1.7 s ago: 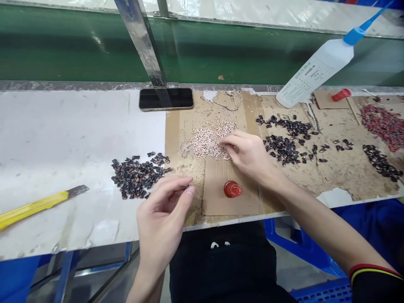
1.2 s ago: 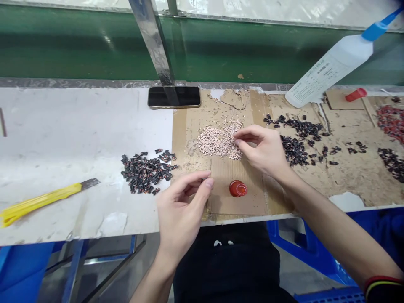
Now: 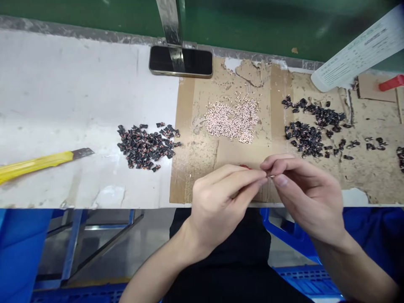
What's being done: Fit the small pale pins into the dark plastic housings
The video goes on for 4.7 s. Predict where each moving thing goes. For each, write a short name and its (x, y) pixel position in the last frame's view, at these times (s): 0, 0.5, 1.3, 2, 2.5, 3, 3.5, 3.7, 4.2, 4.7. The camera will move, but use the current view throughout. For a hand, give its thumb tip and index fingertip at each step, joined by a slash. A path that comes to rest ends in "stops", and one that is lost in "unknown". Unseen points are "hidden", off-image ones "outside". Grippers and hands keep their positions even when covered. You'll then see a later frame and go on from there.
dark plastic housing: hidden (222, 166) (257, 182) (262, 178) hidden hidden hidden hidden hidden hidden
small pale pin: (270, 177) (252, 179) (263, 182) (264, 174) hidden hidden hidden hidden hidden hidden
small pale pin: hidden hidden hidden hidden hidden hidden hidden hidden (266, 157) (264, 167)
left hand: (259, 179)/(269, 181) (221, 171)/(223, 159) (252, 182)/(259, 179) (276, 182)/(267, 175) (224, 153)/(219, 132) (158, 146)/(163, 141) (149, 138)/(153, 139) (141, 135)/(145, 130) (260, 165)/(269, 158) (257, 165)/(262, 167)
right hand: (270, 176)/(270, 178) (258, 182)/(251, 178) (264, 182)/(264, 184) (266, 183)/(268, 180) unknown

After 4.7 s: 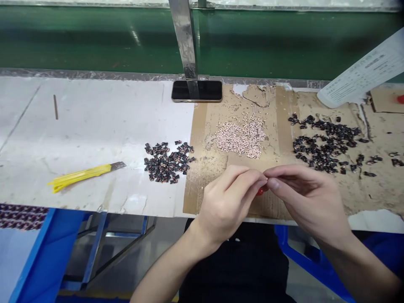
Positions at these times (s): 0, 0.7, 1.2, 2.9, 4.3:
dark plastic housing: hidden (245, 187) (235, 183) hidden hidden
small pale pin: (269, 182) (269, 193) (261, 194) hidden hidden
left hand: (261, 181)/(266, 182) (245, 189)/(247, 186) (237, 186)/(235, 184) (197, 161)/(198, 153) (238, 163)/(242, 156)
right hand: (263, 184)/(265, 176) (272, 194)/(269, 193) (267, 196)/(263, 194) unknown

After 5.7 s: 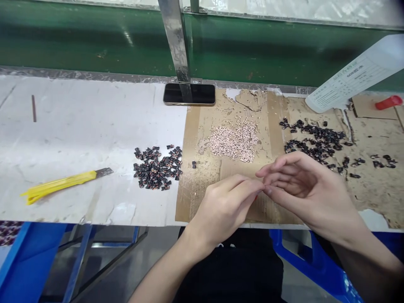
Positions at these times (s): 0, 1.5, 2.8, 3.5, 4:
dark plastic housing: hidden (226, 187) (253, 202) (256, 201) (258, 202)
small pale pin: (264, 187) (253, 198) (257, 202) (256, 198) (258, 199)
left hand: (256, 191)/(267, 190) (224, 192)/(228, 184) (256, 202)/(245, 201) (257, 198)/(249, 195) (257, 197)/(248, 195)
right hand: (261, 191)/(273, 175) (260, 202)/(253, 198) (256, 204)/(257, 196) (256, 203)/(260, 194) (257, 205)/(257, 195)

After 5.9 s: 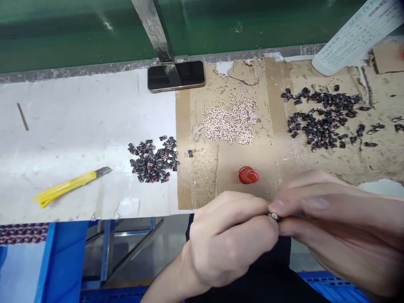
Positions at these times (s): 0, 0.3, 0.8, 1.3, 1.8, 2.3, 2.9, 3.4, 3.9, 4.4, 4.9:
dark plastic housing: (274, 216) (274, 220) (279, 200) (300, 129) hidden hidden hidden hidden hidden hidden hidden
small pale pin: (275, 215) (274, 219) (278, 200) hidden hidden hidden hidden hidden hidden hidden hidden
dark plastic housing: (190, 153) (190, 153) (190, 153) (194, 160) (197, 167) (201, 175) hidden hidden hidden hidden hidden
small pale pin: hidden hidden hidden hidden hidden hidden (248, 121) (263, 157) (266, 166) (267, 178) (255, 182)
right hand: (282, 224)/(302, 204) (277, 226)/(306, 204) (275, 205)/(282, 190) (299, 139)/(297, 130) (244, 132)/(238, 137) (244, 130)/(237, 130) (250, 125)/(247, 120) (263, 161)/(271, 148) (265, 169)/(267, 165) (268, 178)/(267, 180) (261, 182)/(257, 182)

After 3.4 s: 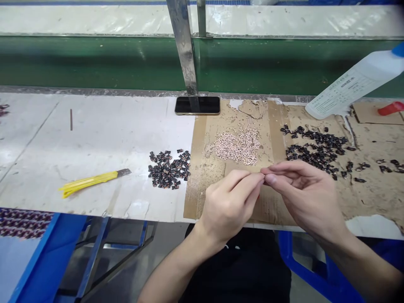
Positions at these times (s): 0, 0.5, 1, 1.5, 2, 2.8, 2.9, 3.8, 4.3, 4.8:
dark plastic housing: hidden hidden hidden hidden (253, 201) (252, 203) (252, 204) (258, 198) (276, 186) (283, 153)
small pale pin: (263, 176) (265, 183) (266, 194) (255, 200) (269, 202) (261, 205) (260, 206) (261, 198) (278, 186) hidden
left hand: (259, 181)/(266, 179) (259, 185)/(266, 186) (255, 196)/(260, 195) (222, 195)/(228, 182) (253, 200)/(257, 196) (255, 201)/(256, 199) (254, 201)/(256, 199) (261, 196)/(258, 193) (196, 179)/(196, 166) (195, 181)/(195, 171)
right hand: (263, 179)/(269, 169) (265, 186)/(266, 183) (267, 195)/(265, 195) (261, 200)/(258, 199) (269, 201)/(267, 202) (262, 208)/(259, 207) (261, 208)/(259, 208) (256, 207)/(266, 187) (271, 191)/(283, 176) (277, 156)/(277, 151)

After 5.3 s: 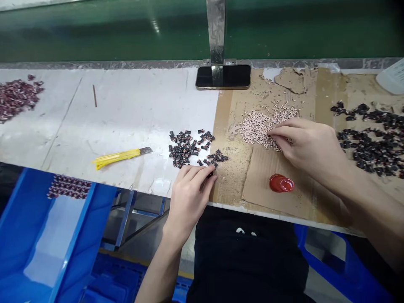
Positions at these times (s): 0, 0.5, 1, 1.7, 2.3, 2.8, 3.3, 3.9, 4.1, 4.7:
dark plastic housing: (213, 171) (211, 174) hidden hidden (270, 180) (254, 174) (299, 195) (297, 195) (298, 195) (306, 194)
small pale pin: hidden (295, 130) (327, 165) (311, 183) (311, 190) (290, 191) (316, 195) (302, 195) (302, 195) (307, 192)
left hand: (212, 176)/(217, 168) (212, 176)/(217, 171) (280, 181)/(294, 180) (299, 183)/(312, 186) (266, 182)/(272, 180) (251, 181)/(259, 169) (294, 197)/(302, 193) (292, 198)/(305, 196) (290, 196)/(305, 194) (308, 193)/(300, 192)
right hand: (275, 136)/(265, 139) (297, 133)/(295, 128) (327, 161)/(333, 156) (307, 186)/(313, 179) (308, 193)/(311, 192) (296, 198)/(288, 189) (314, 196)/(314, 195) (303, 198)/(304, 195) (298, 199)/(301, 197) (294, 201)/(314, 183)

